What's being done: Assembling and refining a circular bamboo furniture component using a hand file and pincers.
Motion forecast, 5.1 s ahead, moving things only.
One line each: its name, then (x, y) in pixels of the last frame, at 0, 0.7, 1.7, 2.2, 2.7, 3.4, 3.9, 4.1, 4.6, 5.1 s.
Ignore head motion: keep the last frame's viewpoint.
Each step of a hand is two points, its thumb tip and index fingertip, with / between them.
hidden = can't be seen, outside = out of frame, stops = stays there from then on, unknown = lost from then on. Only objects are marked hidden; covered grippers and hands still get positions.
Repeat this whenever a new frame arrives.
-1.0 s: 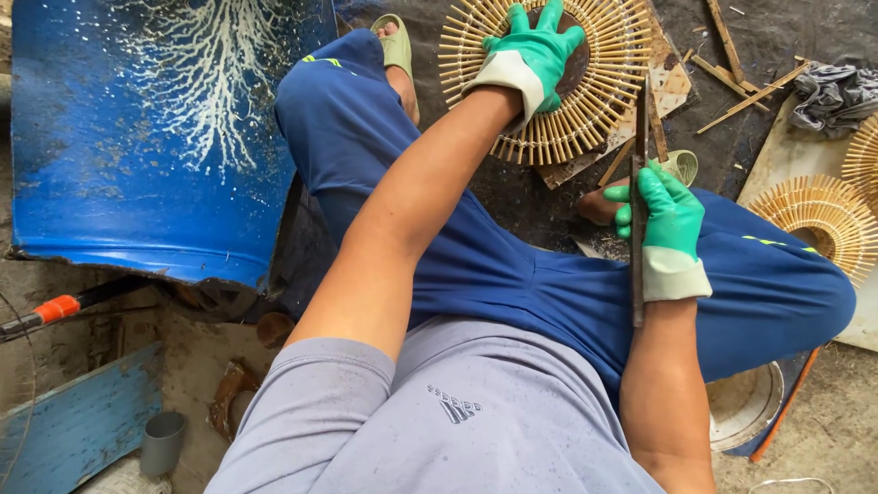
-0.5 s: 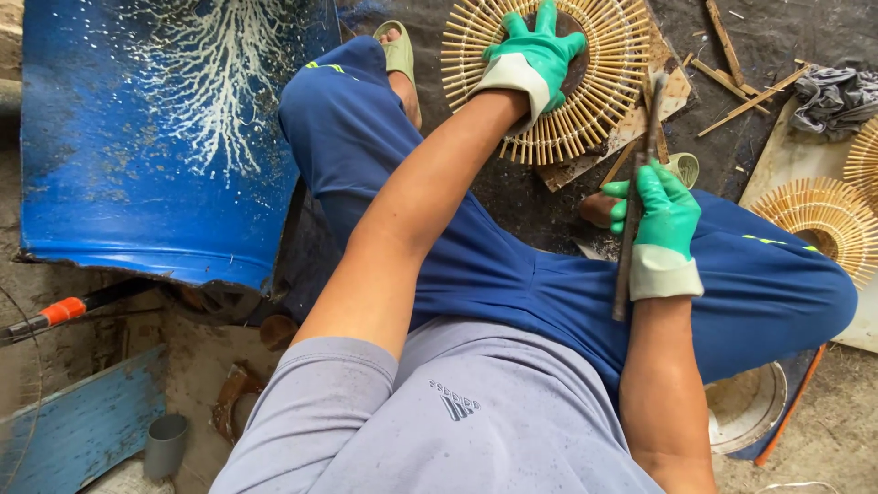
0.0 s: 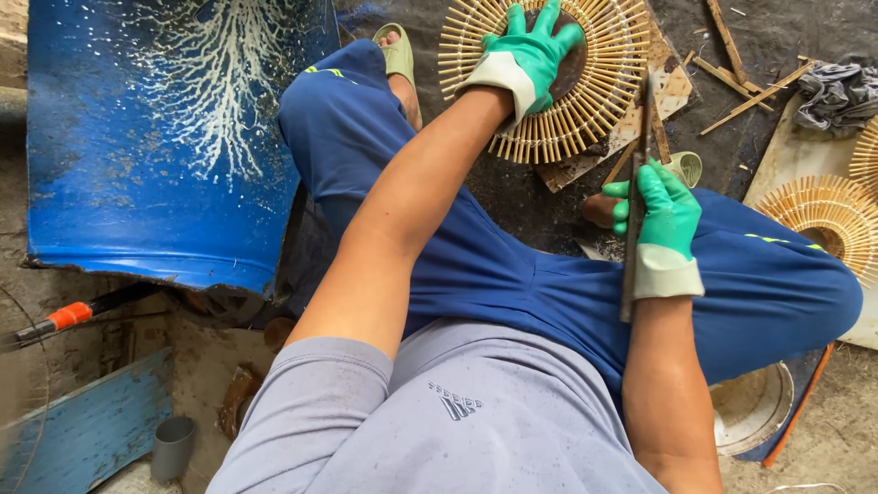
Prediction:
long metal hand file: (637, 196) (639, 195) (631, 196) (639, 185) (629, 194) (613, 204) (636, 199) (622, 192) (632, 191) (626, 200)
right hand: (646, 169)/(640, 158) (645, 167)/(638, 157) (643, 165)/(637, 153) (646, 162)/(638, 152) (637, 166)/(632, 154) (624, 178)/(617, 171) (650, 170)/(640, 162) (638, 166)/(632, 154) stops

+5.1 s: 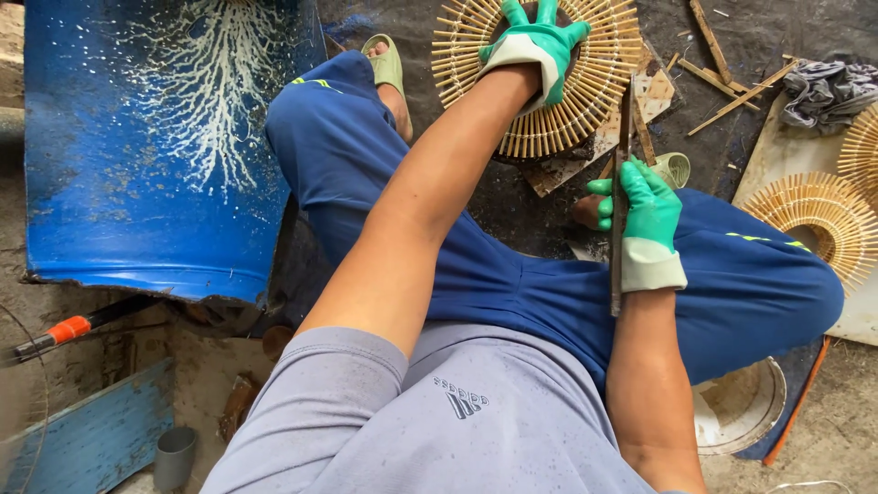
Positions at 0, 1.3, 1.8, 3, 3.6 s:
long metal hand file: (620, 196) (623, 195) (633, 202) (655, 226) (767, 62)
round bamboo spoke wheel with metal hub: (536, 54) (542, 51) (557, 59) (572, 77) (592, 67)
left hand: (542, 100)/(585, 23) (550, 101)/(591, 22) (560, 115)/(577, 22) (533, 104)/(526, 35) (516, 75)/(513, 63)
right hand: (629, 163)/(623, 155) (633, 166)/(624, 159) (645, 171)/(634, 165) (676, 179)/(669, 171) (747, 34)/(796, 15)

